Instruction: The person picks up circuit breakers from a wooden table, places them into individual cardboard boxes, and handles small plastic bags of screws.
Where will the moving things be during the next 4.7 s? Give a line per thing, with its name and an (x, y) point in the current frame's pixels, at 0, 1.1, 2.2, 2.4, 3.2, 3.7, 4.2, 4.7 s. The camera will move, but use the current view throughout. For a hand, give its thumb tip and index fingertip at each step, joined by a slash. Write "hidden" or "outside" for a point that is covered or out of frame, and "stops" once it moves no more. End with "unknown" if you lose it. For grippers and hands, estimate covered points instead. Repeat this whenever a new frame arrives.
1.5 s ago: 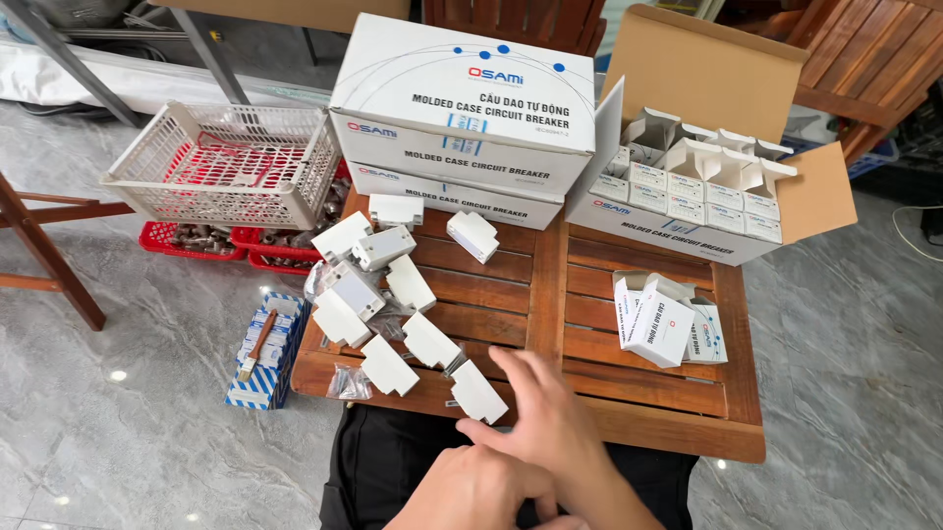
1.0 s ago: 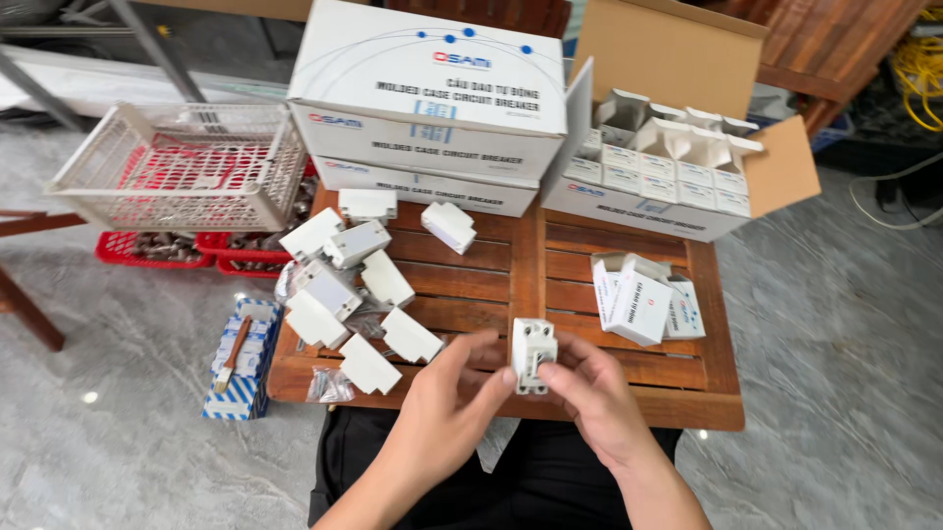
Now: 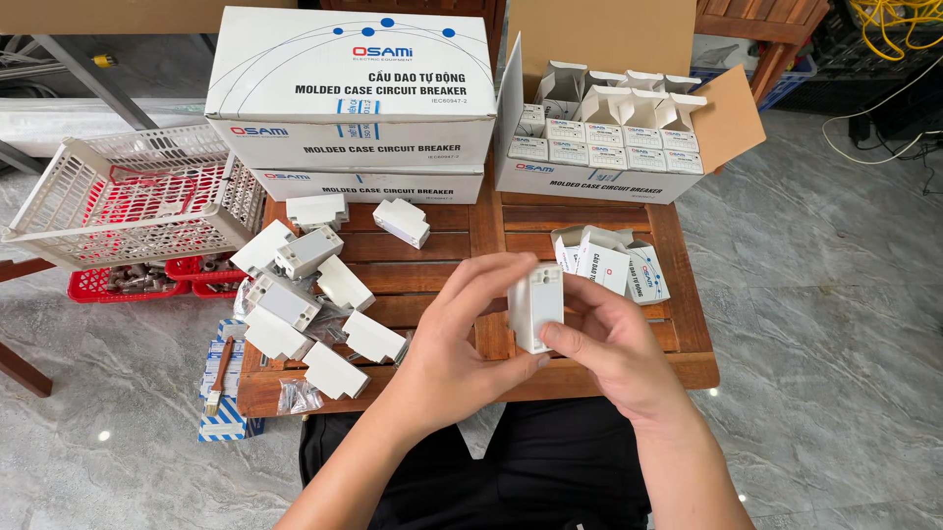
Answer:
white circuit breaker: (536, 306) (542, 308) (509, 333) (510, 344) (510, 333) (508, 327) (524, 331) (528, 324)
left hand: (543, 354)/(537, 260) (541, 333)/(534, 272) (487, 284)/(534, 309) (488, 286)/(539, 316) (480, 289)/(535, 297) (477, 289)/(518, 296) (532, 329)/(518, 297) (533, 346)/(516, 297)
right hand: (542, 329)/(532, 275) (537, 347)/(530, 296) (508, 366)/(511, 309) (504, 357)/(506, 318) (504, 366)/(513, 326) (510, 362)/(531, 345) (527, 354)/(530, 308) (533, 362)/(534, 305)

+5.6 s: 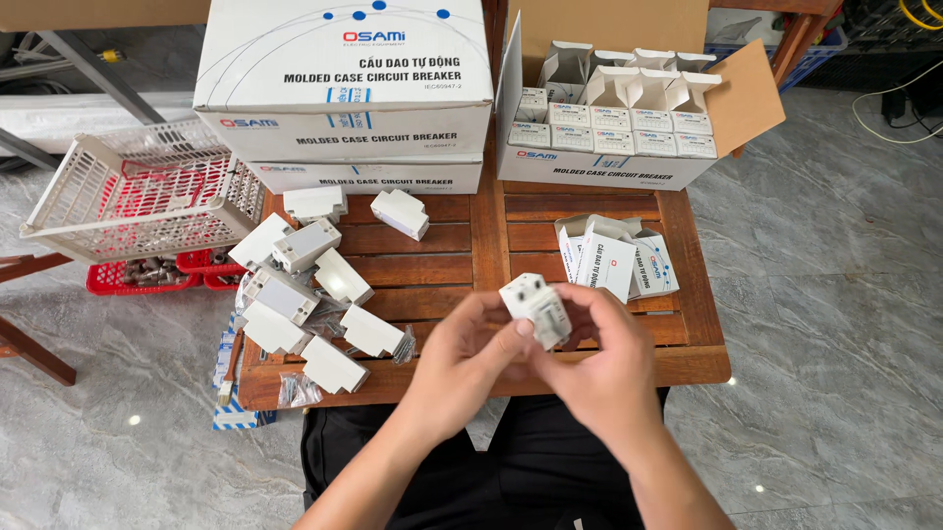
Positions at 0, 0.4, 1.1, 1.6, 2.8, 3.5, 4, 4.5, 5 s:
white circuit breaker: (536, 311) (541, 314) (557, 345) (622, 333) (582, 303) (540, 325) (497, 322) stops
small white cardboard box: (606, 264) (606, 264) (606, 264) (606, 264) (546, 298) (532, 315) (494, 310) (474, 326) (483, 315)
left hand: (526, 324)/(527, 302) (536, 347)/(547, 288) (563, 380)/(571, 294) (614, 375)/(639, 275) (528, 320)/(543, 260) (525, 343)/(518, 286) (499, 348)/(470, 289) (293, 312)/(305, 307) (400, 312)/(396, 292)
right hand: (526, 341)/(546, 294) (528, 356)/(539, 298) (582, 348)/(542, 306) (652, 363)/(635, 275) (591, 316)/(588, 276) (540, 346)/(546, 309) (526, 344)/(495, 329) (497, 346)/(492, 333) (493, 350)/(480, 334)

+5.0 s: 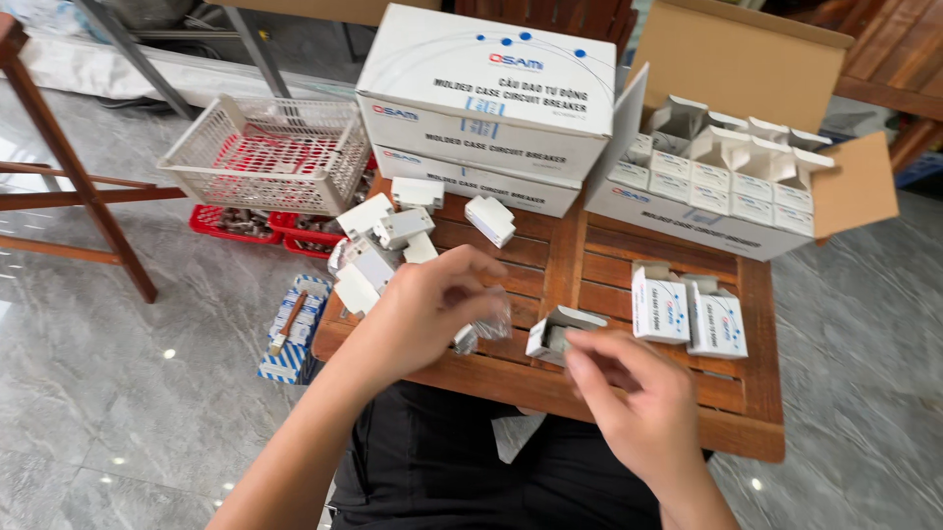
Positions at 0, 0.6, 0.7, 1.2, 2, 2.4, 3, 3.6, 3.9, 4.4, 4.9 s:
small plastic bag of screws: (491, 314) (583, 331) (582, 332) (573, 359) (572, 360) (565, 356) (586, 365) (606, 377) (596, 373) (579, 347) hidden
left hand: (500, 302)/(499, 284) (559, 345)/(567, 345) (566, 347)/(575, 335) (553, 350)/(572, 351) (567, 358)/(565, 366) (558, 344)/(544, 367) (575, 368)/(570, 374) (598, 386)/(603, 386) (590, 382)/(583, 380) (566, 339)/(566, 341) (553, 330)/(553, 324)
right hand: (575, 359)/(564, 342) (587, 348)/(581, 347) (588, 346)/(581, 345) (576, 351)/(570, 356) (573, 359)/(579, 343) (574, 374)/(572, 352) (574, 401)/(582, 363) (598, 390)/(598, 387) (596, 399)/(599, 363) (593, 372)/(596, 352) (570, 332)/(564, 327)

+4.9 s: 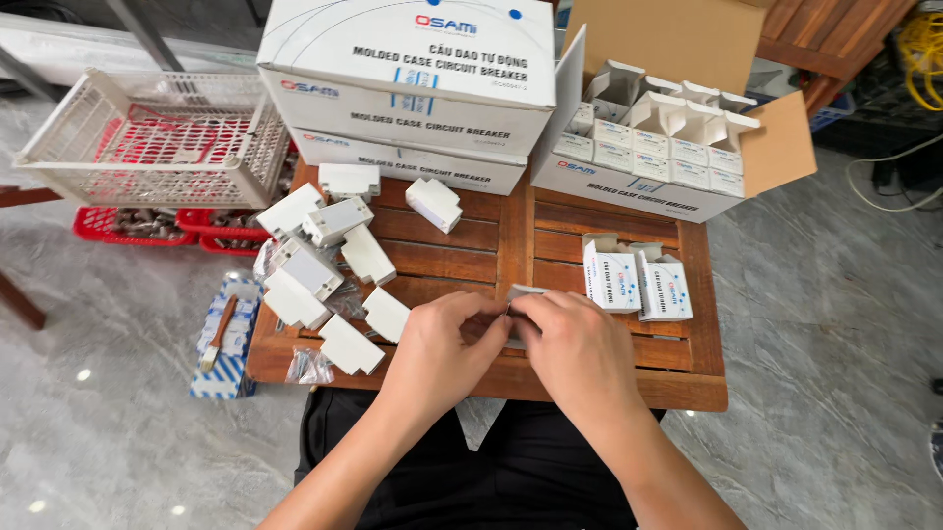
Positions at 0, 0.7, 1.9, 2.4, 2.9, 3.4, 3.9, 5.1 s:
white circuit breaker: (433, 205) (433, 205) (433, 205) (433, 205) (433, 205) (433, 205) (433, 205) (553, 308)
small white cardboard box: (520, 314) (530, 325) (661, 92) (588, 97) (576, 127) stops
left hand: (507, 321)/(506, 313) (509, 330)/(501, 320) (519, 355)/(529, 329) (526, 383)/(527, 389) (536, 402)/(532, 401) (559, 427)/(563, 422) (529, 403)/(508, 408) (563, 318)/(566, 286)
right hand: (524, 318)/(517, 314) (544, 340)/(542, 311) (662, 123)/(675, 78) (579, 111)/(598, 97) (639, 63)/(612, 63) (646, 67)/(639, 48) (564, 189)/(553, 177) (566, 337)/(573, 279)

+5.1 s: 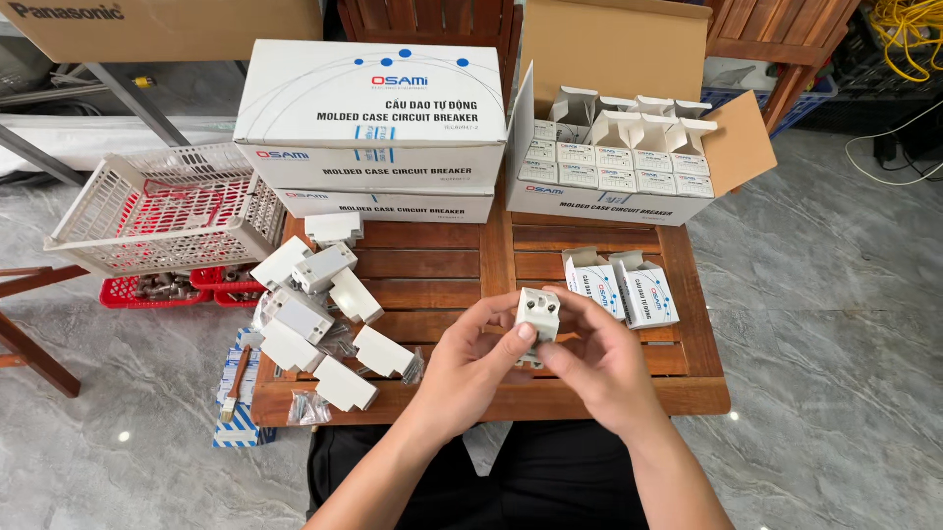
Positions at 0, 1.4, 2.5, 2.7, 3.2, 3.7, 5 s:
white circuit breaker: (536, 322) (531, 331) (537, 338) (516, 362) (513, 362) (519, 345) (524, 341)
left hand: (529, 332)/(535, 300) (545, 365)/(530, 290) (519, 367)/(530, 291) (507, 319)/(543, 317) (507, 332)/(526, 306) (492, 326)/(507, 284) (535, 387)/(518, 298)
right hand: (541, 349)/(544, 292) (561, 344)/(547, 287) (544, 374)/(544, 297) (510, 401)/(517, 315) (526, 362)/(519, 333) (526, 365)/(526, 325) (569, 355)/(536, 305)

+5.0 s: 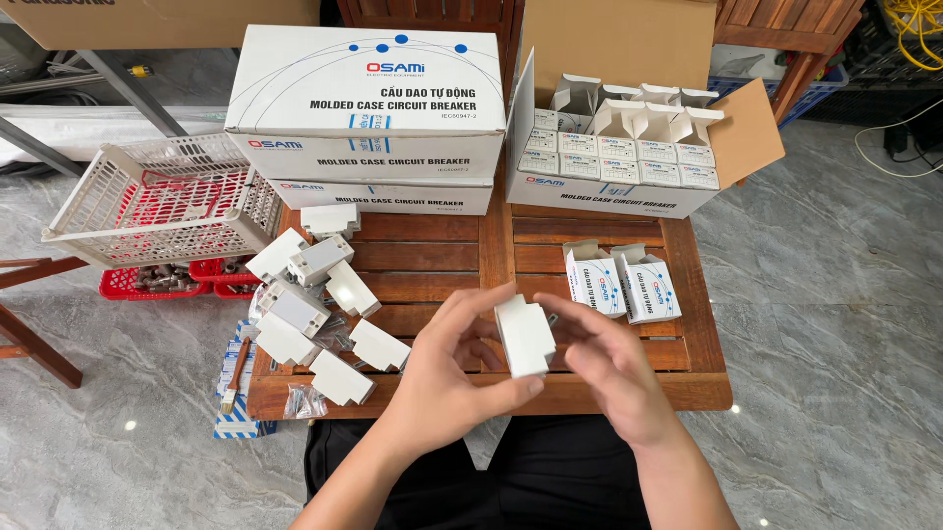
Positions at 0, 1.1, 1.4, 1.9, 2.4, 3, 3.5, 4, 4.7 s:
white circuit breaker: (525, 336) (514, 351) (551, 348) (677, 318) (640, 307) (552, 341) (526, 347) (536, 356) (536, 356)
small white cardboard box: (594, 281) (594, 281) (594, 281) (608, 268) (584, 316) (524, 335) (509, 343) (520, 352) (520, 352)
small plastic bag of screws: (411, 359) (411, 359) (411, 359) (411, 359) (411, 359) (411, 359) (411, 359) (426, 352) (482, 448)
left hand: (535, 382)/(519, 292) (485, 310)/(546, 328) (529, 327)/(538, 292) (643, 282)/(606, 240) (585, 352)/(578, 307) (504, 367)/(511, 333) (479, 383)/(488, 326) (403, 397)/(413, 399) (449, 450)/(448, 449)
right hand: (570, 351)/(537, 299) (521, 378)/(554, 318) (567, 362)/(554, 298) (684, 343)/(690, 295) (656, 330)/(653, 294) (565, 368)/(561, 330) (533, 368)/(521, 350) (528, 384)/(520, 370) (486, 433)/(473, 406)

